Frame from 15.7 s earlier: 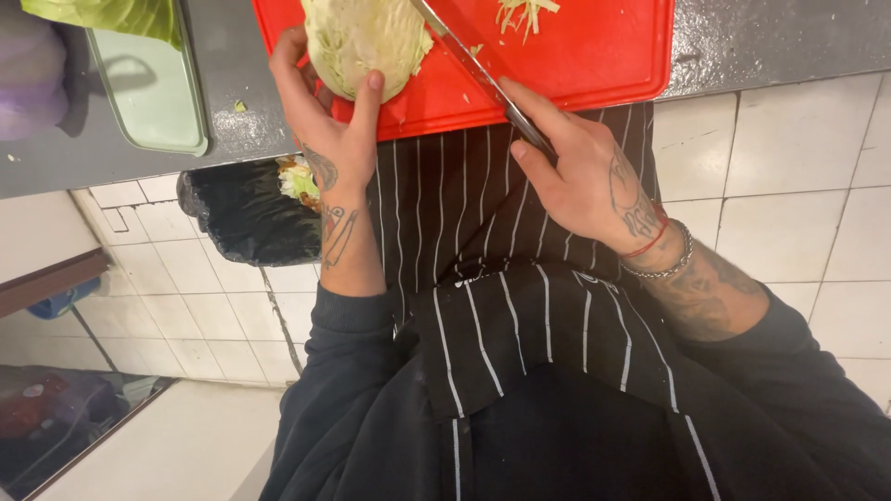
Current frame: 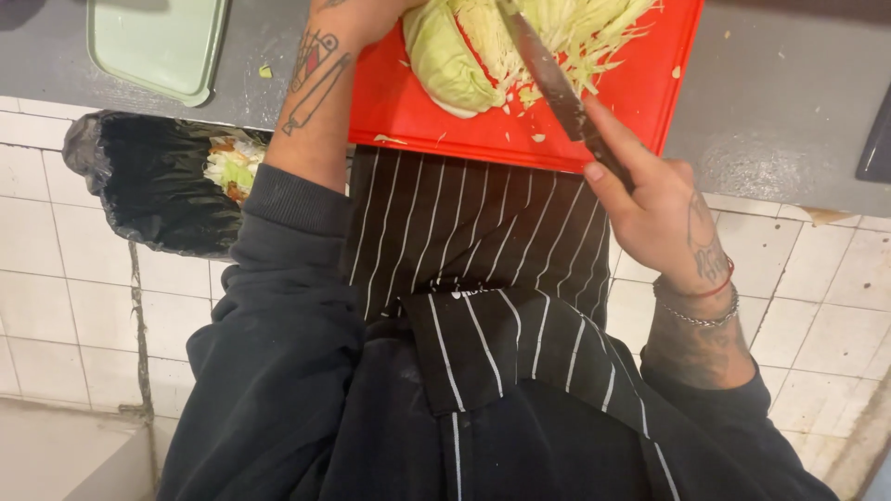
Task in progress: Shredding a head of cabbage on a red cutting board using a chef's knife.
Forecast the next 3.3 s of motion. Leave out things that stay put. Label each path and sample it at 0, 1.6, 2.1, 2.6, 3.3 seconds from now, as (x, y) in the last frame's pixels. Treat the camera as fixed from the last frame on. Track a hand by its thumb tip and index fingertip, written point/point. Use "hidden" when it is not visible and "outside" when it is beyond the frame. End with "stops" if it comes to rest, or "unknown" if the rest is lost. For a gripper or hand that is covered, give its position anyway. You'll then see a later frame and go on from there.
chef's knife: (560, 92) (490, 34) (712, 102) (673, 121) (624, 145)
head of cabbage: (457, 49) (447, 31) hidden hidden hidden
loose cabbage leaves: hidden (398, 95) (398, 95) (398, 95) (416, 85)
left hand: outside (432, 55)/(403, 12) unknown
right hand: (590, 164)/(598, 95) (490, 60)/outside (700, 185)/(742, 124) (741, 198)/(720, 224) (644, 229)/(660, 165)

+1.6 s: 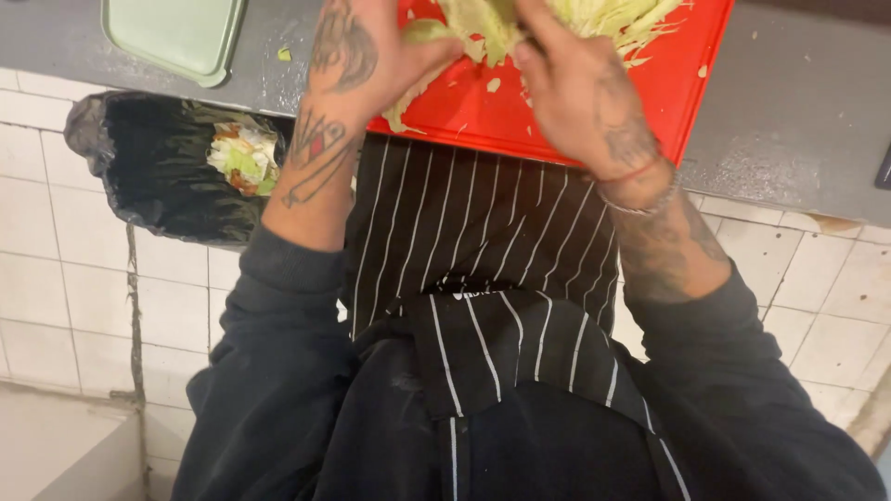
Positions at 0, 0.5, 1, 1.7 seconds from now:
chef's knife: (518, 19) (742, 101) (701, 119) (649, 143)
loose cabbage leaves: (412, 77) (412, 77) (412, 77) (430, 70)
right hand: (516, 47)/outside (723, 186)/(771, 125) (761, 200)/(736, 225) (664, 229)/(685, 164)

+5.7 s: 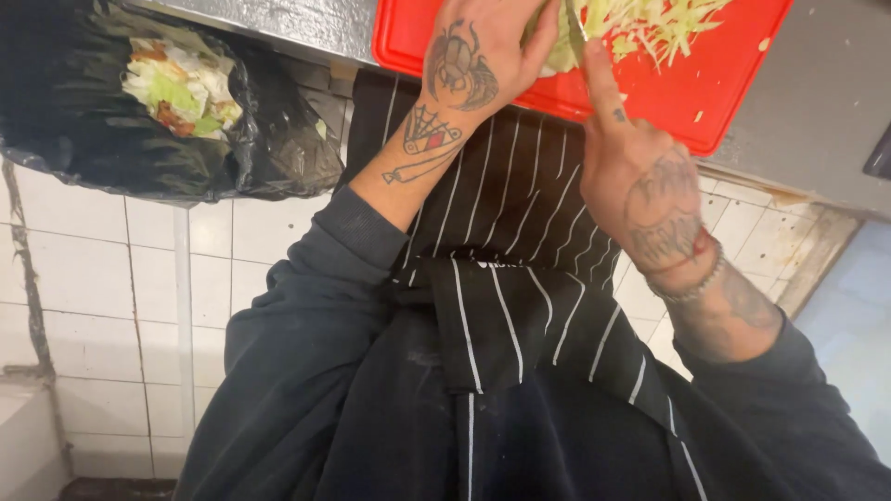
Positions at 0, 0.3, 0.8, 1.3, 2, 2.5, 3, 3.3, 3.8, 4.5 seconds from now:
chef's knife: (578, 42) (599, 22) (594, 55) (573, 54) (583, 56) (564, 47) (668, 33) (607, 61) (581, 4) (531, 54)
loose cabbage leaves: (554, 42) (552, 45) (549, 41) (546, 45) (543, 48) (541, 54) (554, 57) (521, 32) (510, 16) (505, 50)
left hand: (555, 8)/(550, 2) (554, 13)/outside (540, 16)/(535, 13) (544, 19)/(538, 11) (545, 13)/(535, 8) (546, 16)/(536, 13) (528, 39)/(570, 0) (508, 23)/(506, 3) (499, 23)/outside (500, 74)/(501, 50)
right hand: (584, 126)/(597, 44) (601, 61)/outside (608, 127)/(616, 52) (579, 118)/(592, 38) (604, 113)/(613, 33) (568, 120)/(586, 37) (658, 73)/(678, 1) (623, 138)/(639, 56) (582, 49)/outside (555, 164)/(566, 92)

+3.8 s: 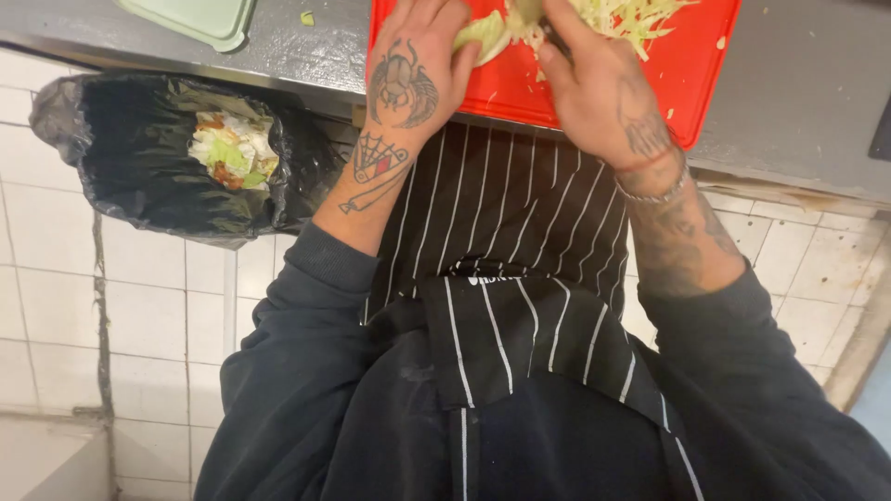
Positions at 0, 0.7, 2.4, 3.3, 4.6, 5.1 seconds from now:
chef's knife: (537, 17) (502, 66) (533, 21) hidden hidden (492, 44)
loose cabbage leaves: (479, 36) (475, 64) (484, 33) (484, 37) (474, 48) (476, 43)
left hand: (470, 43)/(462, 17) (473, 86)/(471, 65) (473, 26)/(479, 12) (479, 27)/(470, 27) (463, 46)/(467, 30) (460, 44)/(464, 29)
right hand: (545, 56)/outside (536, 162)/(537, 96) (531, 40)/(525, 20) (511, 90)/(495, 15) (501, 102)/(492, 25) (521, 101)/(504, 20)

